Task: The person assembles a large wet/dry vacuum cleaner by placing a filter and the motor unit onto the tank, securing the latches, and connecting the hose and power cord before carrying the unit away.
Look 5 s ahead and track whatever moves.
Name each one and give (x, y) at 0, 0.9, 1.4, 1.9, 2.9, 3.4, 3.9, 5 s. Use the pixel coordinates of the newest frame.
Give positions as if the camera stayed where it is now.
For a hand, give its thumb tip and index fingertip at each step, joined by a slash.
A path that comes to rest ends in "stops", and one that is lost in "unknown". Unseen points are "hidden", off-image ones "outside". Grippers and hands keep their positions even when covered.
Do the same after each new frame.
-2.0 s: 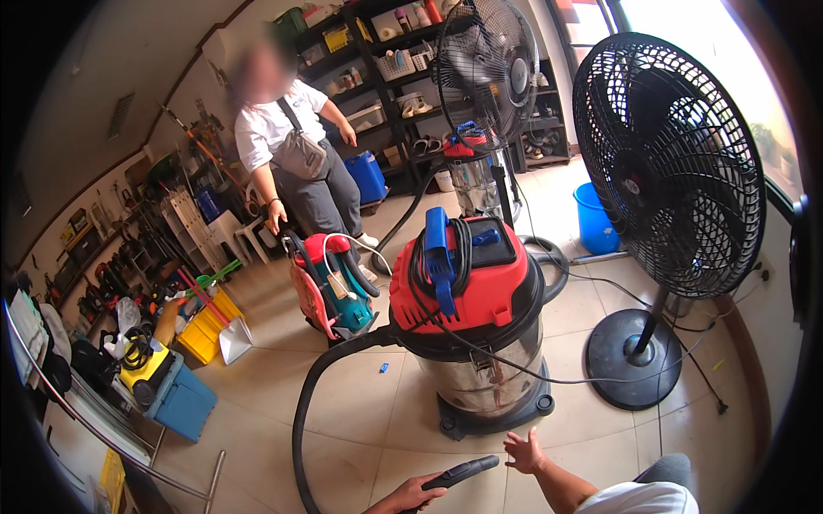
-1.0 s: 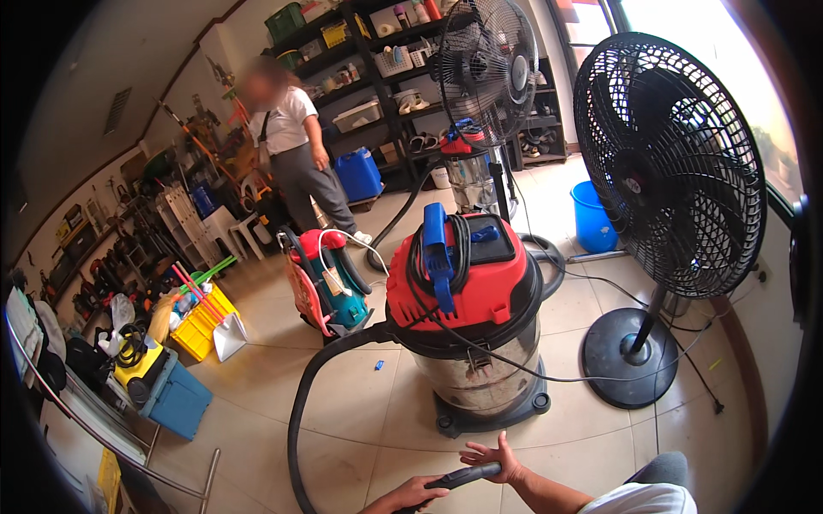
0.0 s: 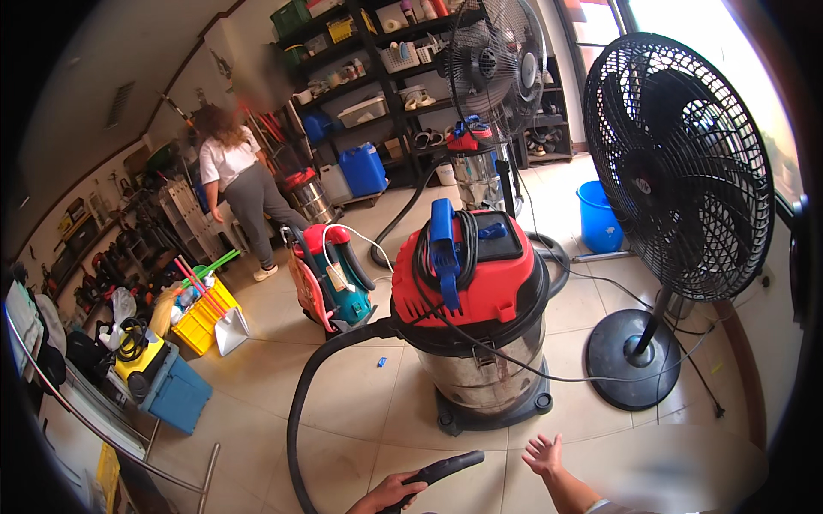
red and steel wet/dry vacuum cleaner: (476, 316) (476, 316) (476, 316) (476, 316) (442, 293) (458, 313) (509, 304) (480, 349)
black ribbed vacuum hose: (294, 411) (290, 407) (336, 343) hidden hidden (274, 430) stops
black vacuum power cord: (517, 364) (517, 364) (517, 364) (517, 364) (687, 347) (585, 436) (650, 414) (564, 387)
left hand: (428, 485)/(432, 475) (442, 497)/(440, 479) (429, 495)/(429, 476) (428, 305)/(398, 285) (395, 267)/(367, 252) (395, 275)/(369, 259) (447, 263)/(419, 254) (417, 306)/(406, 279)
right hand: (554, 431)/(529, 434) (486, 239)/(494, 219) (601, 384)/(612, 378) (739, 337)/(737, 337) (752, 282)/(750, 286) (713, 295)/(713, 304) (751, 348)/(747, 362) (541, 366)/(543, 367)

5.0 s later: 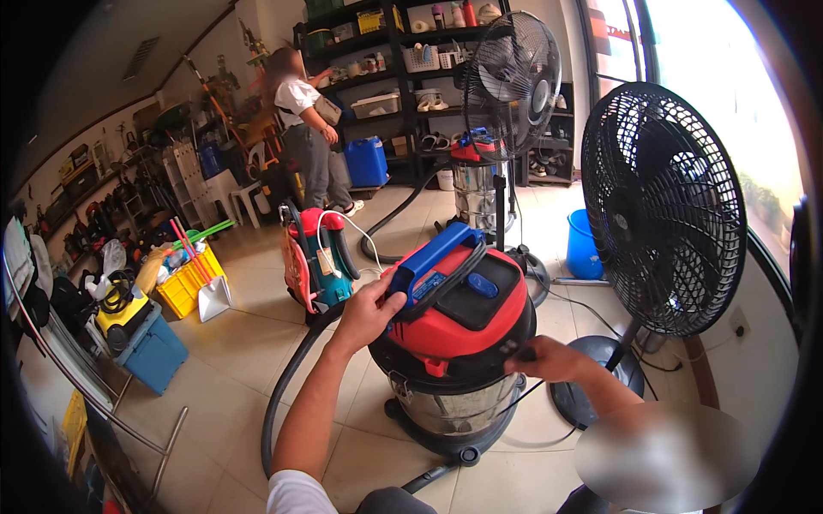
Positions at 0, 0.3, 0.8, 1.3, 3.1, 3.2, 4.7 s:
red and steel wet/dry vacuum cleaner: (453, 344) (452, 342) (452, 337) (457, 330) (414, 370) (410, 373) (442, 364)
black vacuum power cord: (525, 392) (483, 351) (467, 261) (467, 265) (244, 254) (230, 257) (429, 311)
left hand: (402, 296)/(397, 271) (380, 320)/(384, 300) (398, 324)/(390, 293) (417, 292)/(395, 268) (347, 267)/(352, 263) (319, 285)/(321, 280) (355, 343)/(351, 338)
right hand: (506, 369)/(508, 371) (497, 353)/(501, 348) (504, 245)/(506, 246) (500, 237)/(503, 239) (363, 183)/(344, 181) (383, 153)/(358, 147) (495, 272)/(491, 286)

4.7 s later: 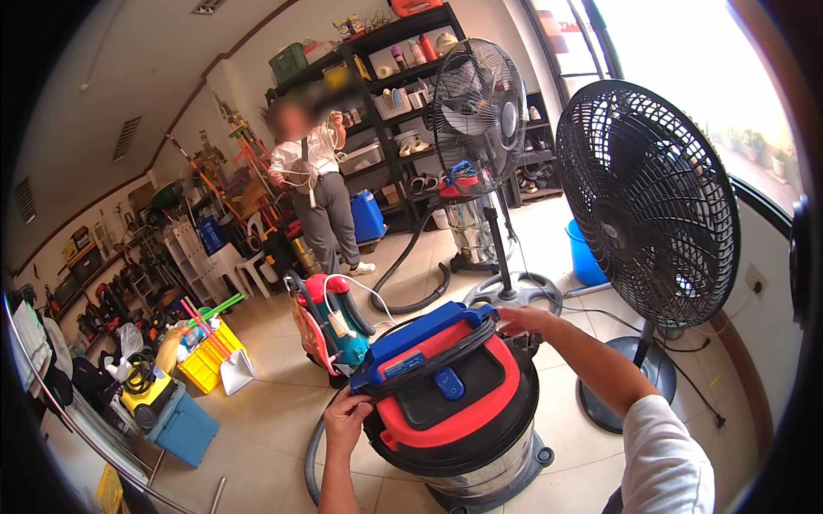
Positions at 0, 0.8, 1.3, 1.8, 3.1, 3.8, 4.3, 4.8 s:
black ribbed vacuum hose: (312, 450) (312, 450) hidden hidden (316, 423) (302, 474) (307, 463) (369, 432)
left hand: (372, 404)/(368, 400) (352, 347)/(324, 325) (397, 322)/(396, 322) (403, 331)/(405, 335) (318, 449)/(313, 446) outside/(353, 511) outside/(284, 508) (323, 291)/(356, 300)
right hand: (497, 308)/(497, 322) (430, 275)/(413, 271) (427, 268)/(414, 268) (427, 299)/(417, 295) (468, 506)/(476, 498) (503, 503)/(506, 498) outside (408, 497)/(440, 414)

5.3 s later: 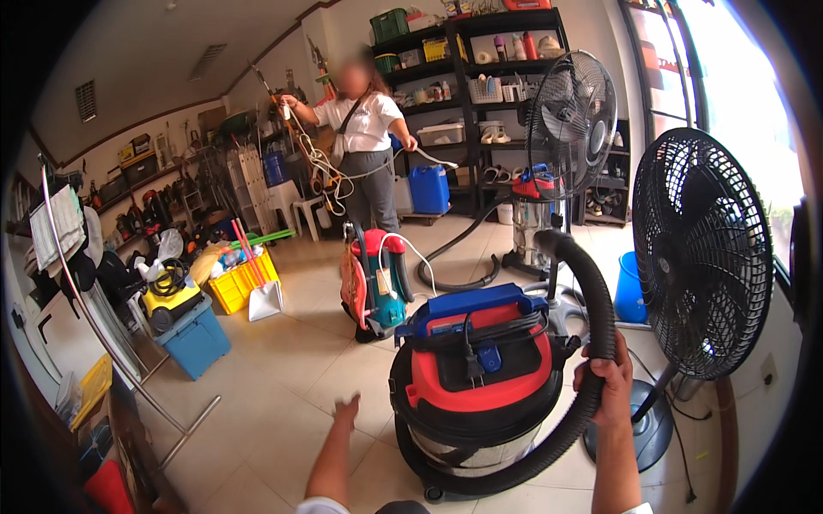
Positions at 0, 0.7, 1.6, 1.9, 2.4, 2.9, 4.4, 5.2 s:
black ribbed vacuum hose: (556, 447) (557, 470) (495, 475) (483, 486) (479, 456) (417, 463) (424, 477) (455, 470)
left hand: (359, 394)/(343, 404) (412, 439)/(407, 451) (326, 381)/(346, 380) (336, 371)/(347, 372) (346, 344)/(342, 342) (349, 363)/(344, 361) (364, 420)/(348, 415) (402, 450)/(378, 447)
right hand: (597, 365)/(605, 325) (624, 364)/(619, 326) (610, 314)/(600, 295) (611, 308)/(601, 287) (578, 292)/(558, 285) (573, 322)/(568, 337) (592, 363)/(587, 374) (558, 345)/(562, 346)

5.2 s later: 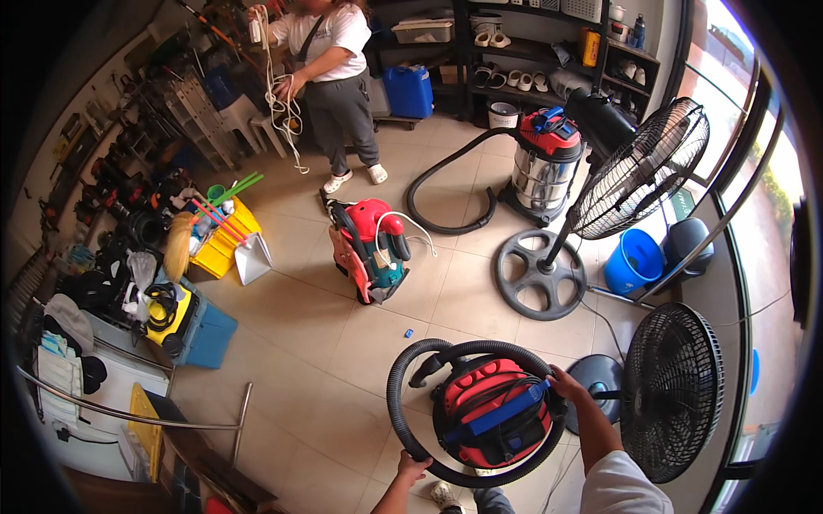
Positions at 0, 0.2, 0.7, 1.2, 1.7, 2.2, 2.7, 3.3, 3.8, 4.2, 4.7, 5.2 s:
red and steel wet/dry vacuum cleaner: (495, 411) (495, 411) (495, 411) (495, 411) (495, 411) (495, 411) (496, 411) (496, 409) (498, 408) (488, 370) (434, 236) (394, 52)
black ribbed vacuum hose: (469, 481) (467, 478) (475, 473) (480, 471) (466, 470) (471, 469) (441, 455) (415, 413) (411, 407) (369, 374) (319, 233) (281, 49)
black vacuum power cord: (504, 424) (504, 424) (504, 424) (504, 424) (504, 424) (504, 424) (504, 424) (505, 404) (505, 400) (478, 350) (389, 179) (329, 10)
left hand: (432, 460)/(413, 453) (429, 458)/(410, 452) (438, 457)/(417, 451) (429, 441)/(418, 439) (434, 435)/(415, 425) (434, 436)/(419, 428) (379, 473)/(369, 470) (285, 453)/(287, 453) (329, 356)/(331, 347) (365, 340)/(352, 329) (334, 277)/(366, 295) (374, 184)/(406, 199)
right hand: (544, 376)/(547, 367) (541, 370)/(544, 363) (533, 356)/(541, 344) (538, 353)/(546, 352) (517, 354)/(518, 347) (529, 350)/(537, 337) (507, 404)/(505, 412) (518, 397)/(516, 405) (507, 401)/(508, 404) (497, 363)/(499, 366) (429, 208)/(441, 213) (376, 21)/(394, 16)

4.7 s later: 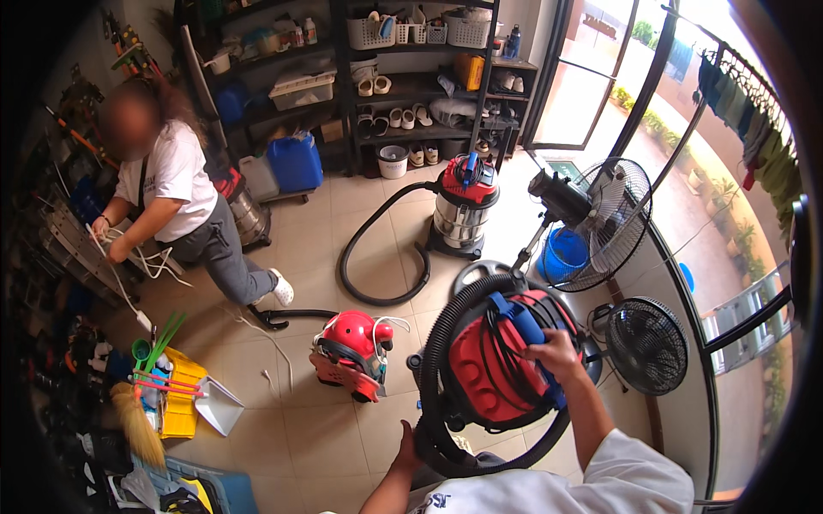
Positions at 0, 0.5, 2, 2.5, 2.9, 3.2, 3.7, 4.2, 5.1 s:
red and steel wet/dry vacuum cleaner: (508, 357) (463, 210) (422, 33) (460, 32) (485, 39) (501, 48) (520, 52) (561, 61) (618, 94)
black ribbed vacuum hose: (433, 411) (375, 264) (389, 24) (423, 20) (455, 24) (473, 36) (495, 39) (537, 45) (605, 75)
black vacuum power cord: (508, 353) (467, 202) (414, 13) (447, 15) (470, 22) (489, 29) (510, 34) (555, 47) (618, 82)
left hand: (408, 418)/(436, 413) (406, 325)/(434, 323) (401, 111)/(414, 123) (436, 98)/(445, 112) (466, 94)/(471, 108) (486, 96)/(489, 109) (504, 100)/(506, 111) (536, 99)/(539, 110) (600, 120)/(600, 129)
right hand: (528, 352)/(532, 350) (482, 200)/(482, 180) (418, 25)/(422, 24) (458, 26)/(464, 24) (479, 33)/(489, 32) (497, 41)/(503, 43) (516, 45)/(524, 46) (560, 54)/(563, 56) (618, 88)/(620, 89)

